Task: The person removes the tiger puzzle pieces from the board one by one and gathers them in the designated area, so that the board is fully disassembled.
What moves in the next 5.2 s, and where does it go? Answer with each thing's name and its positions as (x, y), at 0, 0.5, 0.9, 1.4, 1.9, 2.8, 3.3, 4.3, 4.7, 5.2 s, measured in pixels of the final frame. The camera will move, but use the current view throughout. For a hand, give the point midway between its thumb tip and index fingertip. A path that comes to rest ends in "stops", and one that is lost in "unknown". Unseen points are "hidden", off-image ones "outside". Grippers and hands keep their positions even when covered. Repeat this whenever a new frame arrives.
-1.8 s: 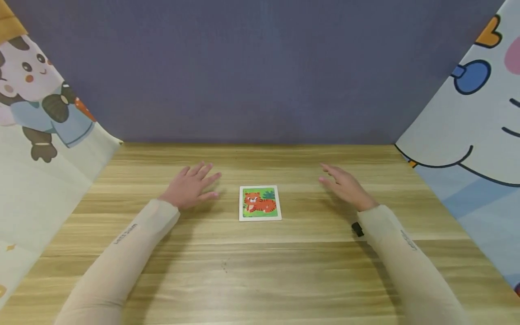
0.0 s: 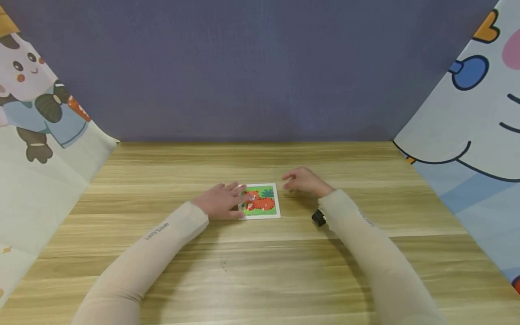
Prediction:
right hand: (285, 184) (280, 187) (275, 188) (273, 189) (272, 190) (273, 191) (272, 190) (270, 189) (270, 184) (277, 181)

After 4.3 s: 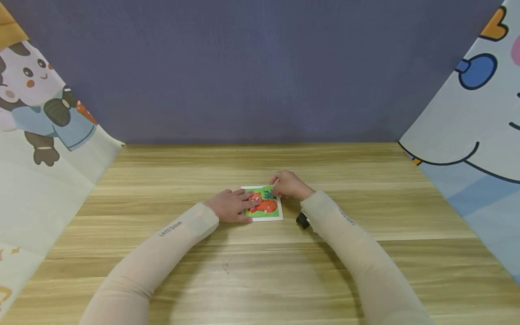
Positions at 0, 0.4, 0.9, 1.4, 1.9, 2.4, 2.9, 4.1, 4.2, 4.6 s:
green puzzle piece with teal leaves: (269, 191) (269, 190) (275, 187) (288, 184) (300, 183) (313, 179) (331, 177) (331, 180) (330, 181) (329, 184)
right hand: (273, 191) (272, 186) (279, 183) (292, 179) (304, 178) (320, 175) (339, 173) (340, 176) stops

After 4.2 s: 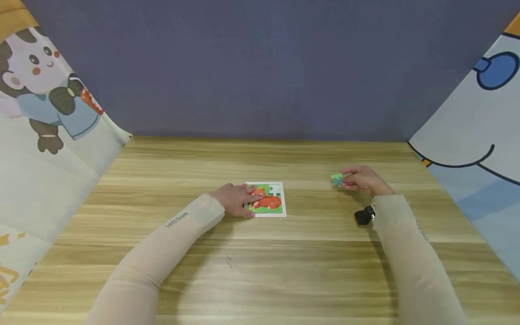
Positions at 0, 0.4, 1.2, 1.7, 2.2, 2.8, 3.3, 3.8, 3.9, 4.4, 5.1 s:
right hand: (346, 177) (345, 179) (344, 183) (344, 183) (331, 181) (313, 181) (299, 183) (289, 190) (287, 191) (284, 194) (282, 197)

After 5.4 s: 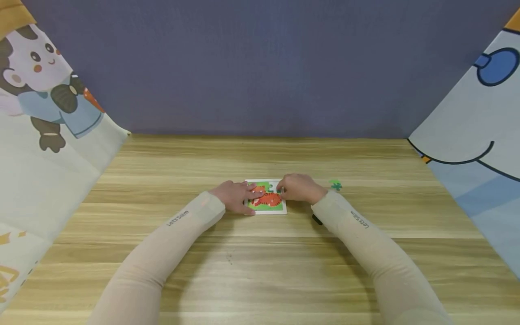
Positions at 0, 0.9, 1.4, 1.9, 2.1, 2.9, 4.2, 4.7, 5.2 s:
orange puzzle piece with teal tip: (275, 196) (275, 196) (275, 195) (275, 195) (275, 195) (278, 192) (303, 191) (320, 191) (332, 192)
right hand: (281, 195) (281, 196) (281, 196) (279, 194) (278, 192) (285, 188) (312, 185) (328, 187) (340, 188)

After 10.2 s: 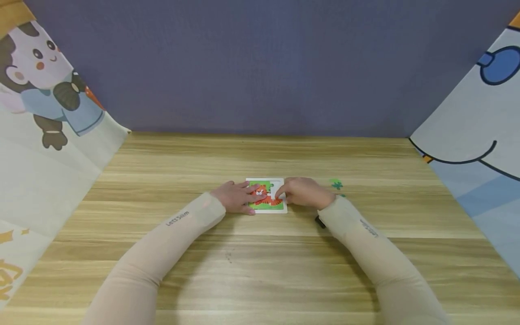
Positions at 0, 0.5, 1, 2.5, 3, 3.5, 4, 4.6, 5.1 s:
orange and green corner puzzle piece: (277, 205) (277, 205) (277, 204) (277, 202) (281, 203) (295, 203) (310, 202) (332, 204) (343, 207)
right hand: (283, 201) (281, 202) (280, 204) (277, 201) (283, 200) (295, 199) (314, 199) (337, 201) (349, 204)

